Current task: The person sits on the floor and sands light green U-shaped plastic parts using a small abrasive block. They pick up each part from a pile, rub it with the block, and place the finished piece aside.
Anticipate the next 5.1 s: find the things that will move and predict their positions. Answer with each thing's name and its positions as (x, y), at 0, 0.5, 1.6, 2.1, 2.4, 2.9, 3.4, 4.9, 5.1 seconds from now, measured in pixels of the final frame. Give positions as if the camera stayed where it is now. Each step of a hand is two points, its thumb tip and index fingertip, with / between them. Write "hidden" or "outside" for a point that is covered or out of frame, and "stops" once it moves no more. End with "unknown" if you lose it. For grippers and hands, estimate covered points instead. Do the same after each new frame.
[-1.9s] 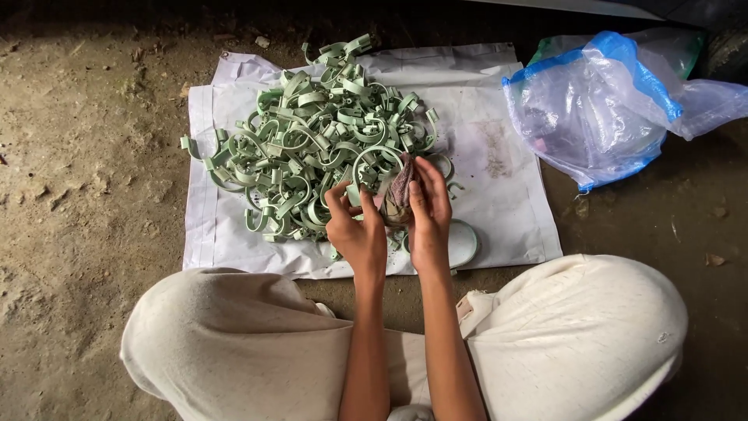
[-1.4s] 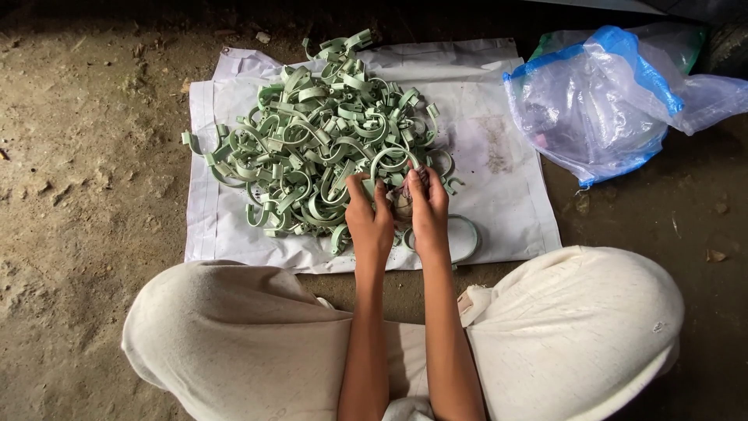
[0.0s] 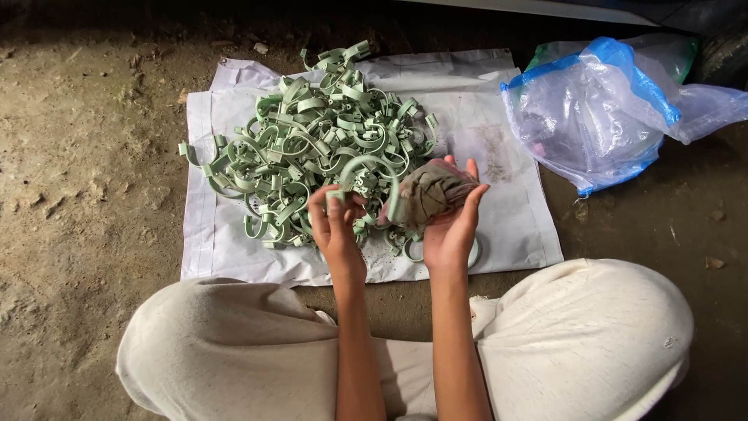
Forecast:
pink and grey rubbing cloth: (430, 193) (403, 224) (411, 229) (431, 219) (444, 204) (413, 210) (417, 225) (445, 215) (467, 218)
light green U-shaped plastic clip: (368, 181) (402, 226) (399, 203) (405, 211) (407, 218) (387, 223) (396, 225) (410, 223) (409, 219)
left hand: (331, 199)/(336, 188) (364, 195)/(380, 187) (359, 194)/(362, 178) (374, 201)/(372, 181) (375, 203)/(384, 189) (370, 206)/(375, 197) (387, 209)/(395, 199) (406, 211)/(402, 208) (378, 212)/(379, 205)
right hand: (485, 182)/(471, 161) (429, 187)/(399, 171) (432, 189)/(434, 173) (477, 193)/(471, 184) (476, 186)/(460, 177) (425, 187)/(418, 178) (426, 188)/(421, 199) (489, 190)/(461, 199) (524, 194)/(501, 197)

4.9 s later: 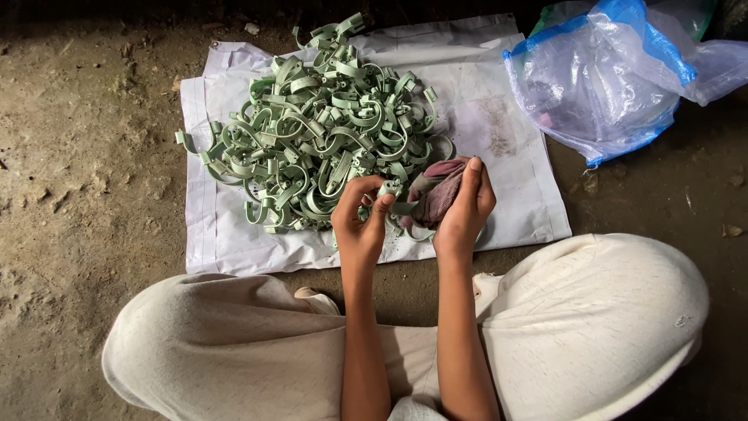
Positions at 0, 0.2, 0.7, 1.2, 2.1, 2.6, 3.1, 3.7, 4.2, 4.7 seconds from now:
pink and grey rubbing cloth: (436, 192) (457, 193) (381, 209) (381, 209) (396, 163) (434, 170) (448, 171) (438, 179) (438, 186) (431, 184)
light green U-shaped plastic clip: (397, 201) (397, 197) (359, 191) (346, 183) (394, 165) (382, 136) (409, 139) (393, 143) (398, 154) (398, 149)
left hand: (392, 188)/(389, 186) (363, 191)/(365, 184) (349, 194)/(343, 187) (322, 193)/(317, 189) (379, 185)/(383, 192) (391, 173)/(398, 179) (405, 176)/(413, 181) (420, 182)/(424, 185) (423, 188)/(427, 192) (392, 154)/(400, 142)
right hand: (481, 163)/(452, 174) (516, 165)/(492, 169) (406, 208)/(395, 184) (424, 184)/(405, 171) (418, 170)/(422, 144) (475, 159)/(457, 143) (479, 160)/(459, 150) (414, 177)/(431, 150) (413, 183)/(427, 157) (408, 174)/(418, 152)

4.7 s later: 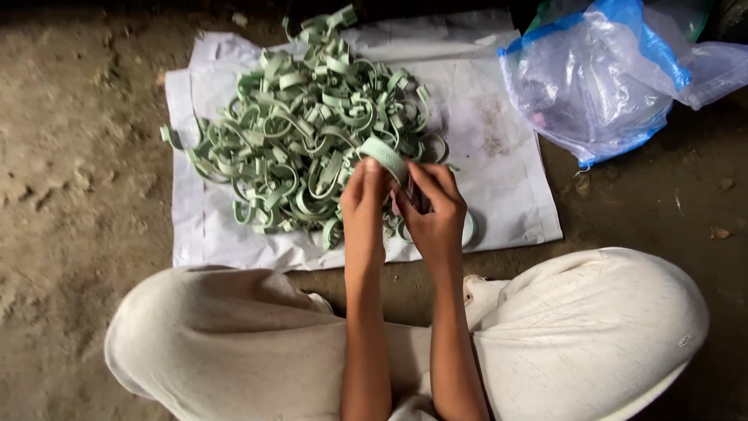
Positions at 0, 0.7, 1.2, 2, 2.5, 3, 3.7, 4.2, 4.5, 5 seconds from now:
pink and grey rubbing cloth: (416, 194) (412, 206) (419, 202) (401, 214) (396, 221) (394, 222) (412, 216) (393, 228) (394, 225) (393, 233)
light green U-shaped plastic clip: (382, 158) (360, 186) (372, 194) (365, 190) (364, 192) (360, 193) (356, 203) (362, 198) (361, 195) (356, 193)
left hand: (375, 165)/(384, 151) (318, 170)/(334, 154) (326, 171)/(347, 157) (333, 160)/(366, 150) (344, 164)/(371, 158) (342, 165)/(370, 161) (325, 168)/(353, 155) (341, 167)/(369, 159) (343, 167)/(372, 161) (336, 168)/(365, 158)
right hand: (393, 183)/(403, 161) (398, 197)/(398, 180) (408, 192)/(411, 178) (390, 196)/(390, 190) (384, 210)/(388, 205) (381, 220)/(387, 213) (394, 206)/(394, 206) (384, 215)/(381, 211) stops

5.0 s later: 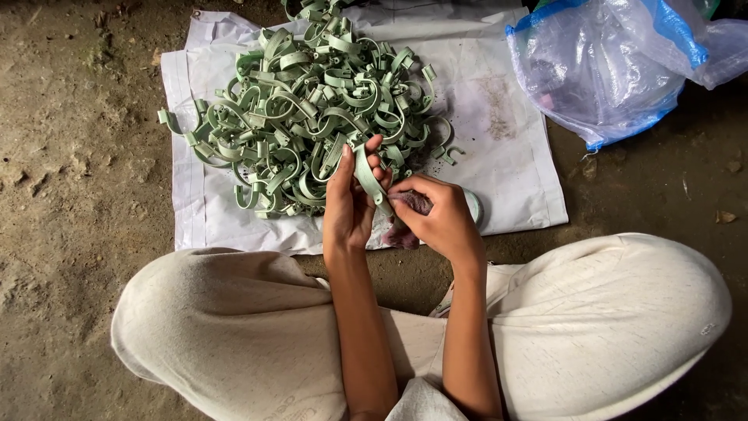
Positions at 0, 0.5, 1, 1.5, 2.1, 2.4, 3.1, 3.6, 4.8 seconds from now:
pink and grey rubbing cloth: (407, 215) (401, 204) (410, 192) (409, 187) (416, 173) (423, 170) (554, 202) (615, 212) (661, 217)
light green U-shaped plastic clip: (367, 174) (356, 163) (354, 160) (357, 158) (374, 158) (381, 158) (484, 139) (523, 122) (525, 181)
large stained green U-shaped plastic clip: (472, 207) (472, 207) (472, 207) (472, 207) (472, 207) (472, 207) (472, 207) (472, 207) (461, 192)
left hand: (346, 148)/(375, 138) (314, 166)/(323, 148) (321, 166)/(327, 147) (343, 160)/(350, 144) (362, 161)/(370, 145) (365, 160)/(373, 145) (490, 146)/(483, 140) (516, 95)/(530, 91) (510, 191)/(530, 181)
right hand: (396, 201)/(391, 195) (412, 166)/(418, 161) (394, 171)/(397, 167) (398, 168)/(400, 161) (412, 158)/(410, 166) (424, 150)/(409, 169) (652, 185)/(615, 191) (711, 208)/(671, 212) outside/(719, 225)

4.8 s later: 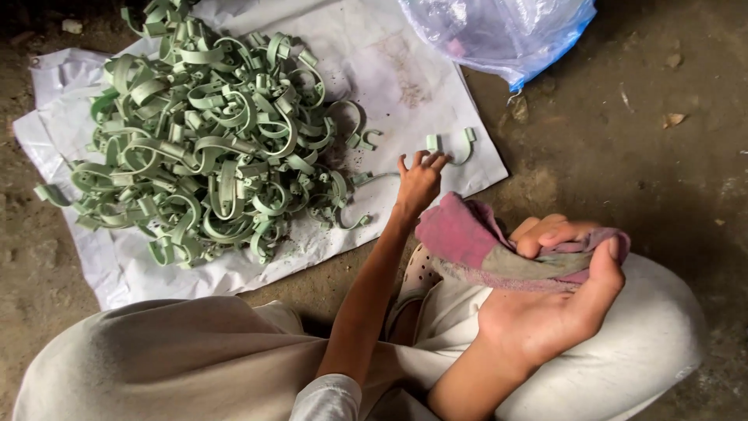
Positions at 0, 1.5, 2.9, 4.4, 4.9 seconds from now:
pink and grey rubbing cloth: (508, 251) (230, 298) (203, 296) (275, 211) (261, 228)
large stained green U-shaped plastic clip: (386, 181) (163, 318) (179, 226) (226, 172) (230, 171)
left hand: (430, 171)/(448, 155) (102, 253)/(86, 245) (121, 199)/(92, 191) (240, 235)/(260, 202) (251, 240)/(260, 202)
right hand: (611, 246)/(571, 252) (256, 216)/(234, 237) (218, 265)/(218, 271) (263, 185)/(268, 215) (256, 203)/(255, 218)

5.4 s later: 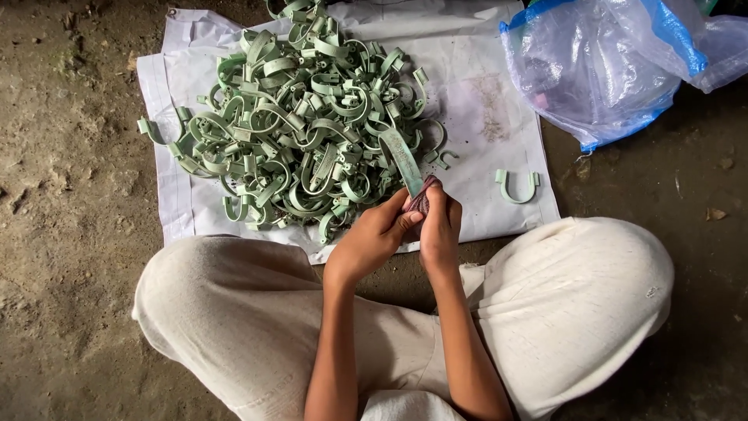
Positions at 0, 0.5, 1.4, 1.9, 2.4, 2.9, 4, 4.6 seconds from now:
pink and grey rubbing cloth: (421, 203) (416, 193) (412, 199) (417, 204) (411, 201) (411, 217) (370, 212) (430, 234)
large stained green U-shaped plastic clip: (402, 160) (400, 151) (403, 153) (404, 157) (400, 156) (399, 156) (321, 128) (357, 144)
left hand: (417, 217)/(418, 195) (417, 206)/(415, 184) (412, 207)/(415, 183) (414, 213)/(415, 189) (412, 212)/(415, 184) (397, 195)/(409, 186) (311, 186)/(321, 180) (339, 200)/(323, 188)
right hand: (426, 184)/(415, 201) (419, 181)/(403, 197) (410, 187)/(404, 199) (424, 182)/(408, 201) (406, 189)/(404, 202) (425, 194)/(412, 204) (408, 217)/(384, 215) (467, 212)/(454, 212)

